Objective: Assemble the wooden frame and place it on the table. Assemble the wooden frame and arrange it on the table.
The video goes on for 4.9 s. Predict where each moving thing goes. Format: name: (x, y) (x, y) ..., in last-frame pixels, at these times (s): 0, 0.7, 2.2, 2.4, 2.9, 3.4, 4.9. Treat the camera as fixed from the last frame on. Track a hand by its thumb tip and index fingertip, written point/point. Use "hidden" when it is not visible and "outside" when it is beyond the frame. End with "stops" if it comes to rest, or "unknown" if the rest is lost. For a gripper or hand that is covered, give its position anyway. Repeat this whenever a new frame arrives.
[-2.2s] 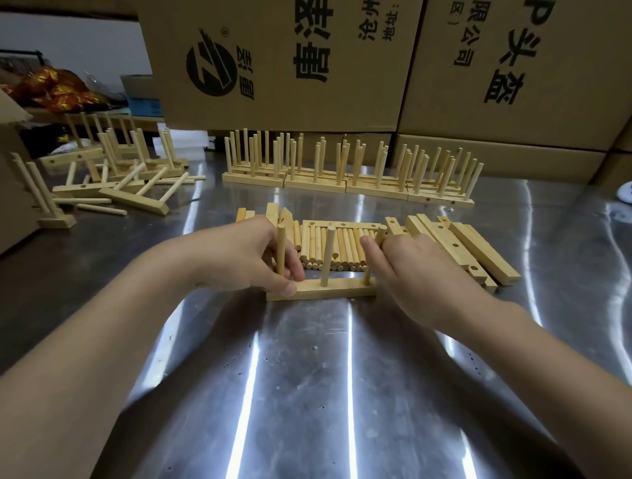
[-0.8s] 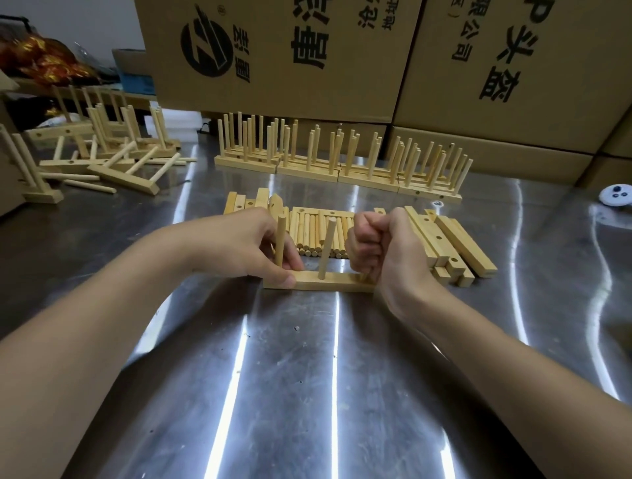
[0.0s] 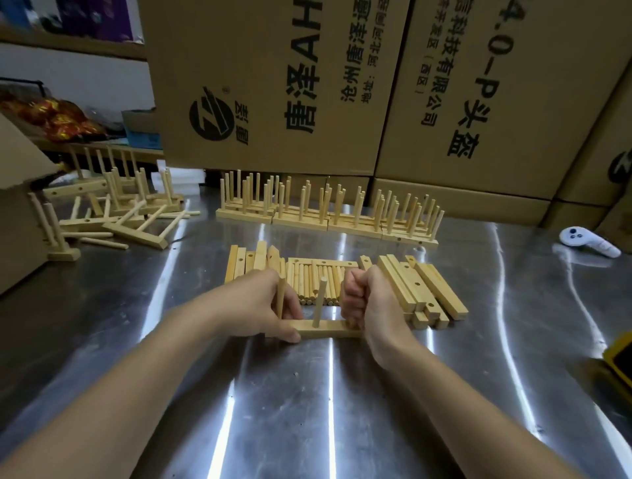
wooden rack with three pegs: (316, 322) (254, 226) (240, 217) stops
wooden bar with three holes: (261, 257) (261, 257) (261, 257) (261, 257) (261, 257) (262, 255) (266, 218)
left hand: (303, 338)/(301, 322) (241, 235)/(244, 231) (296, 250)/(302, 251) (276, 264)/(282, 266) (257, 256)/(258, 255) (264, 253)/(262, 252) (269, 243)/(275, 225)
right hand: (358, 276)/(358, 297) (357, 273)/(355, 286) (352, 280)/(356, 300) (355, 278)/(363, 301) (354, 279)/(360, 303) (356, 279)/(361, 304) (355, 304)/(357, 291)

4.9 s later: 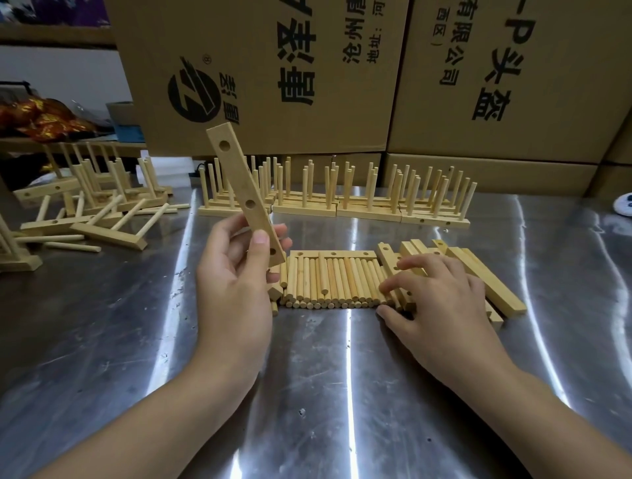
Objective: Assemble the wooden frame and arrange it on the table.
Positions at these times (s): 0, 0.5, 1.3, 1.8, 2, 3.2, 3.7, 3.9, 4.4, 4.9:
wooden bar with three holes: (248, 200) (301, 235) (327, 256) (319, 245) (319, 244) (326, 264) (316, 250) (309, 249) (299, 251) (322, 239)
round wooden dowel: (388, 285) (392, 242) (371, 292) (371, 300) (369, 302) (357, 330) (370, 298) (379, 260) (352, 307) (349, 322)
left hand: (257, 235)/(263, 210) (312, 261)/(286, 211) (338, 284)/(343, 272) (322, 268)/(313, 232) (326, 268)/(323, 246) (320, 258)/(352, 270) (321, 244)/(345, 253) (318, 246)/(328, 238) (305, 241)/(323, 259) (308, 238)/(345, 265)
right hand: (376, 306)/(378, 289) (434, 235)/(417, 228) (358, 288)/(360, 298) (354, 297)/(346, 301) (345, 300)/(335, 293) (327, 316)/(317, 334) (355, 281)/(361, 278) (384, 258)/(378, 261) (348, 303)/(351, 308) (318, 305)/(320, 355)

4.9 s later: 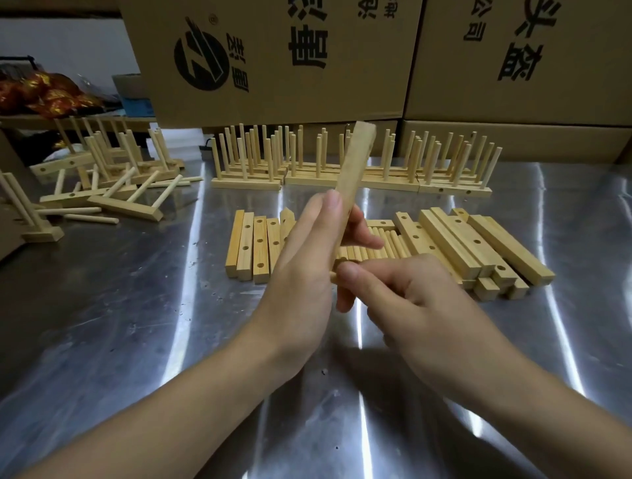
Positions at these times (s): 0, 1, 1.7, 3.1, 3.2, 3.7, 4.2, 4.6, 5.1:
wooden bar with three holes: (348, 196) (337, 199) (219, 205) (273, 226) (272, 226) (305, 228) (338, 252) (357, 247) (363, 230)
round wooden dowel: (373, 283) hidden (262, 171) (300, 213) (301, 215) (347, 279) (367, 330) (380, 348) (396, 346)
round wooden dowel: hidden hidden (342, 259) (357, 220) (356, 221) (379, 231) (384, 262) (404, 279) (401, 267)
left hand: (332, 197)/(367, 228) (338, 204)/(349, 242) (206, 180)/(242, 189) (281, 199)/(313, 214) (281, 198)/(312, 214) (312, 196)/(349, 230) (340, 219)/(390, 239) (349, 207)/(396, 239) (359, 209)/(403, 248)
right hand: (342, 267)/(343, 316) (325, 275)/(322, 329) (353, 282)/(349, 249) (393, 228)/(380, 203) (390, 228)/(377, 205) (393, 218)/(371, 235) (365, 255)/(360, 270) (362, 251)/(383, 286) (375, 228)/(373, 279)

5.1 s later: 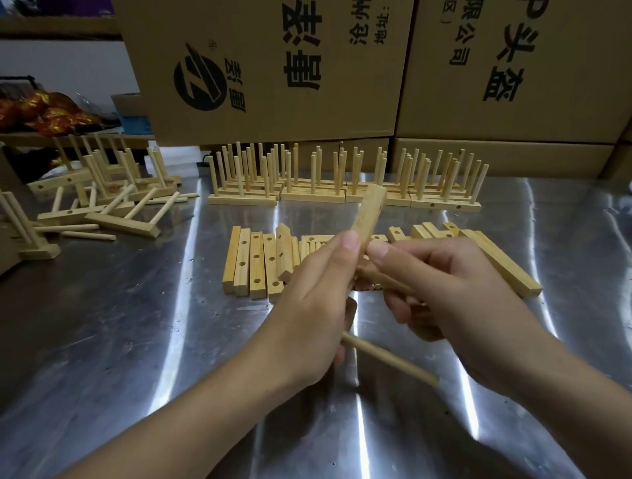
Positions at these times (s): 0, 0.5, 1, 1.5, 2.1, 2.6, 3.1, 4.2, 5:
wooden bar with three holes: (357, 247) (333, 240) (340, 223) (188, 228) (200, 217) (217, 221) (253, 238) (320, 257) (336, 260)
round wooden dowel: (390, 359) (375, 341) (366, 332) (221, 208) (245, 217) (261, 225) (273, 231) (335, 341) (354, 356)
round wooden dowel: (393, 282) (369, 271) (373, 266) (197, 187) (220, 179) (239, 185) (263, 196) (367, 282) (383, 298)
round wooden dowel: hidden hidden hidden hidden (306, 261) (336, 245) (333, 254) (394, 234) (391, 237)
left hand: (352, 227)/(395, 264) (328, 225)/(367, 249) (335, 219)/(362, 233) (180, 210)/(217, 203) (191, 198)/(232, 195) (206, 193)/(253, 202) (240, 201)/(285, 217) (323, 223)/(356, 263) (356, 236)/(363, 182)
right hand: (367, 246)/(366, 294) (373, 247)/(385, 310) (368, 239)/(364, 299) (346, 298)/(343, 275) (294, 280)/(290, 264) (373, 245)/(356, 238) (365, 260)/(359, 248) (380, 225)/(370, 231) (393, 221)/(381, 261)

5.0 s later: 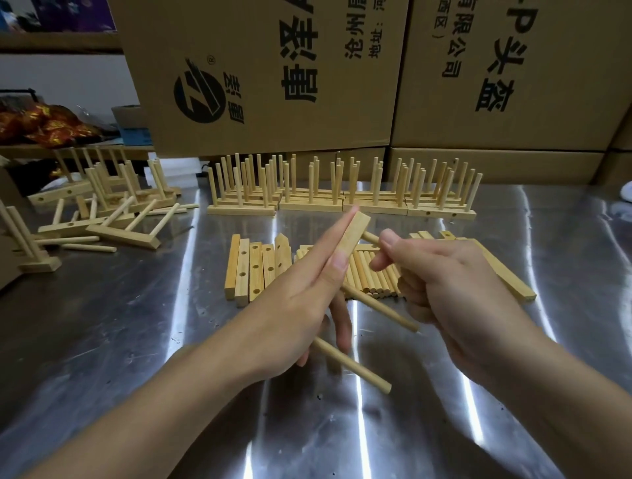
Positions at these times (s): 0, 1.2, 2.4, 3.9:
wooden bar with three holes: (334, 272) (328, 306) (316, 310) (320, 309)
round wooden dowel: (353, 365) (357, 395) (339, 406) (340, 405)
round wooden dowel: (380, 308) (384, 329) (371, 336) (372, 339)
round wooden dowel: (387, 248) (391, 267) (372, 266) hidden
left hand: (353, 248)/(359, 196) (354, 247)/(373, 231) (349, 237)/(363, 292) (342, 227)/(374, 295)
right hand: (389, 233)/(378, 271) (374, 245)/(368, 285) (364, 241)/(377, 302) (356, 246)/(376, 302)

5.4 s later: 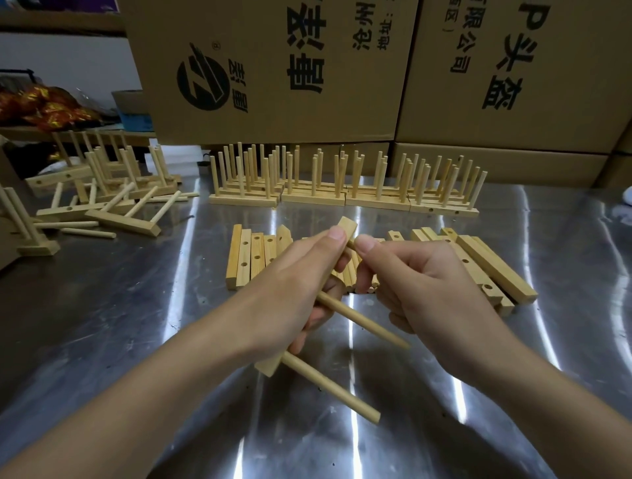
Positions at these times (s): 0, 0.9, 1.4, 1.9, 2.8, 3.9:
wooden bar with three holes: (309, 294) (312, 303) (319, 303) (294, 271) (309, 203) (312, 203)
round wooden dowel: (331, 388) (342, 396) (346, 385) (322, 297) (337, 174) (340, 184)
round wooden dowel: (362, 321) (370, 326) (368, 320) (315, 233) (306, 177) (313, 181)
round wooden dowel: (369, 253) (380, 262) (386, 266) (311, 186) (279, 180) (288, 179)
left hand: (348, 223)/(357, 287) (347, 231)/(360, 284) (340, 238)/(360, 282) (288, 210)/(315, 241) (339, 229)/(372, 284) (346, 237)/(372, 293)
right hand: (364, 234)/(359, 290) (353, 250)/(354, 284) (358, 227)/(348, 278) (309, 327)/(312, 326) (333, 204)/(337, 200) (333, 212)/(344, 209)

